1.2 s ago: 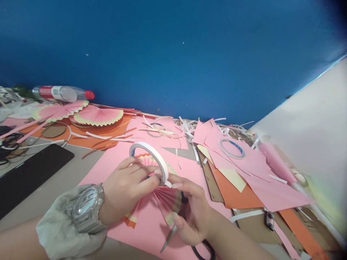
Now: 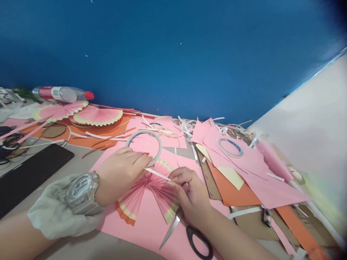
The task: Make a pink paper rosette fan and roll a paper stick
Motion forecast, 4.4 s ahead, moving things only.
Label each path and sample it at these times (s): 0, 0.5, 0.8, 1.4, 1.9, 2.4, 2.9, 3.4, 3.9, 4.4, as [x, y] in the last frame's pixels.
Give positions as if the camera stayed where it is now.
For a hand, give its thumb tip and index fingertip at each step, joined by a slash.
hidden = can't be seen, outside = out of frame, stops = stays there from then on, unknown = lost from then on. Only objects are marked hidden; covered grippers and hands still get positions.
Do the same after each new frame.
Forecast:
white double-sided tape roll: [144, 149] [146, 144] [143, 140] [141, 136] [143, 135] [143, 137] [142, 137] [143, 138] [142, 138] [141, 133]
left hand: [144, 161]/[149, 163] [145, 157]/[147, 156] [144, 156]/[144, 156] [142, 152]/[147, 150] [144, 147]/[149, 149] [145, 150]/[148, 151] [146, 150]/[146, 151] [142, 149]/[146, 151] [143, 150]/[145, 152] [143, 148]/[147, 145]
right hand: [172, 181]/[173, 184] [175, 171]/[176, 173] [169, 176]/[170, 178] [171, 173]/[171, 175] [160, 178]/[150, 181] [157, 178]/[151, 182] [157, 177]/[149, 179] [156, 178]/[148, 179] [156, 179]/[147, 180] [156, 187]/[149, 183]

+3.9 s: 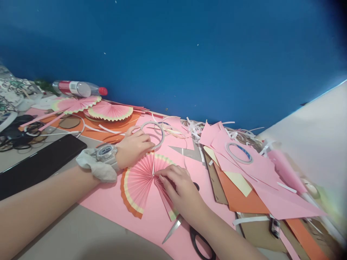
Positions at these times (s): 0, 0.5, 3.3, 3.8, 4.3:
white double-sided tape roll: [151, 136] [151, 131] [133, 125] [132, 125] [141, 126]
black-handled scissors: [185, 223] [185, 223] [257, 123] [193, 149] hidden
left hand: [152, 147]/[153, 149] [153, 145]/[156, 143] [142, 134]/[140, 135] [145, 137]/[143, 137] [141, 136]/[148, 131]
right hand: [163, 177]/[154, 176] [164, 184]/[157, 179] [228, 140]/[217, 135] [202, 150]/[195, 137] unknown

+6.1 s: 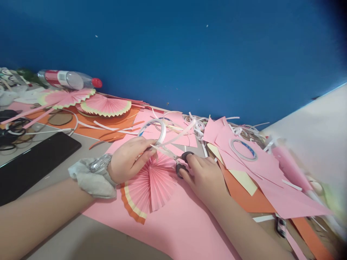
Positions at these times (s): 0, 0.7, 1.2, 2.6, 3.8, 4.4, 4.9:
white double-sided tape roll: [152, 134] [152, 134] [154, 135] [144, 130] [127, 129] [123, 128] [120, 127]
black-handled scissors: [176, 157] [176, 157] [175, 158] [189, 153] [184, 157] [171, 164] [189, 146]
strip of white double-sided tape: [178, 135] [177, 132] hidden [189, 135] [180, 144] [153, 140] [134, 141]
left hand: [152, 151]/[157, 152] [152, 148]/[157, 155] [153, 149]/[158, 153] [149, 143]/[146, 147] [145, 138]/[141, 115] [143, 127]/[150, 125] [135, 128]/[139, 119]
right hand: [183, 165]/[184, 164] [183, 164]/[184, 164] [181, 166]/[182, 165] [188, 162]/[188, 160] [185, 169]/[183, 167] [181, 173]/[179, 167] [189, 154]/[191, 147]

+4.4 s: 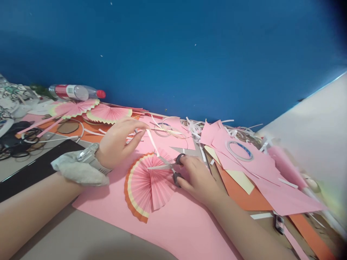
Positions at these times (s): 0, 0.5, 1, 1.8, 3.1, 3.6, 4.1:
black-handled scissors: [171, 166] [187, 148] [183, 152] [181, 148] stops
pink pleated paper fan with orange and yellow rim: [150, 183] [150, 183] [150, 183] [150, 183] [174, 181] [156, 185] [160, 182]
strip of white double-sided tape: [153, 143] [136, 145] [145, 148] [171, 170] [187, 159] [170, 165] [173, 169]
left hand: [143, 132]/[149, 130] [136, 133]/[140, 125] [141, 137]/[145, 131] [164, 166]/[175, 160] [160, 166]/[160, 162] [167, 161]/[168, 153] [163, 155]/[162, 149]
right hand: [180, 174]/[178, 168] [187, 156]/[189, 150] [192, 156]/[189, 151] [172, 168]/[174, 175] [188, 156]/[186, 156] [190, 159]/[172, 153] [166, 189]/[173, 174]

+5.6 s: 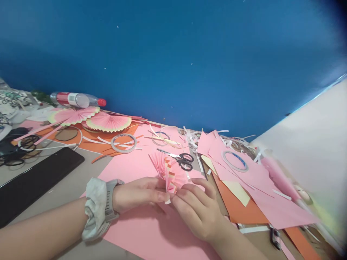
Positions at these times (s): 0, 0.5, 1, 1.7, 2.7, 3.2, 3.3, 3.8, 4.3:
pink pleated paper fan with orange and yellow rim: [168, 177] [167, 179] [166, 180] [163, 182] [166, 171] [167, 173] stops
strip of white double-sided tape: [169, 200] [161, 202] [158, 212] [151, 218] [200, 165] [181, 167] [180, 166] [179, 163] [179, 167]
left hand: [173, 197]/[179, 203] [169, 179]/[165, 198] [168, 167]/[172, 182] [166, 170]/[164, 183] [163, 170]/[164, 172] [172, 183]/[168, 173] [172, 184]/[168, 172] [173, 187]/[172, 172] [175, 194]/[178, 182]
right hand: [178, 198]/[171, 200] [173, 203]/[167, 204] [168, 210]/[166, 215] [159, 220]/[160, 223] [198, 173]/[197, 169] [183, 171]/[183, 163] [181, 171]/[182, 161] [182, 174]/[181, 160] [174, 178]/[176, 164]

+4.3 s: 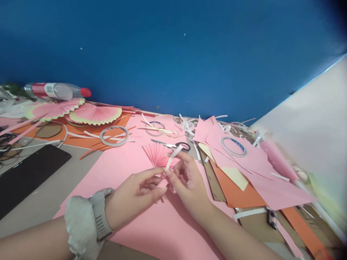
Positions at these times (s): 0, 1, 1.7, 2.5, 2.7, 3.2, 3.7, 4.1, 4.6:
strip of white double-sided tape: [173, 157] [173, 155] [182, 179] [184, 162] [180, 165] [176, 165] [174, 164] stops
left hand: [169, 186]/[173, 173] [168, 190]/[171, 172] [168, 186]/[168, 172] [169, 187]/[166, 176] [168, 186]/[163, 173] [167, 188]/[165, 174] [166, 184]/[163, 173] stops
right hand: [168, 170]/[170, 154] [167, 167]/[176, 144] [180, 174]/[175, 176] [172, 168]/[174, 170] [167, 171]/[173, 173] [163, 174]/[171, 175] [163, 173]/[170, 174] [163, 176]/[169, 176] [161, 177]/[168, 175]

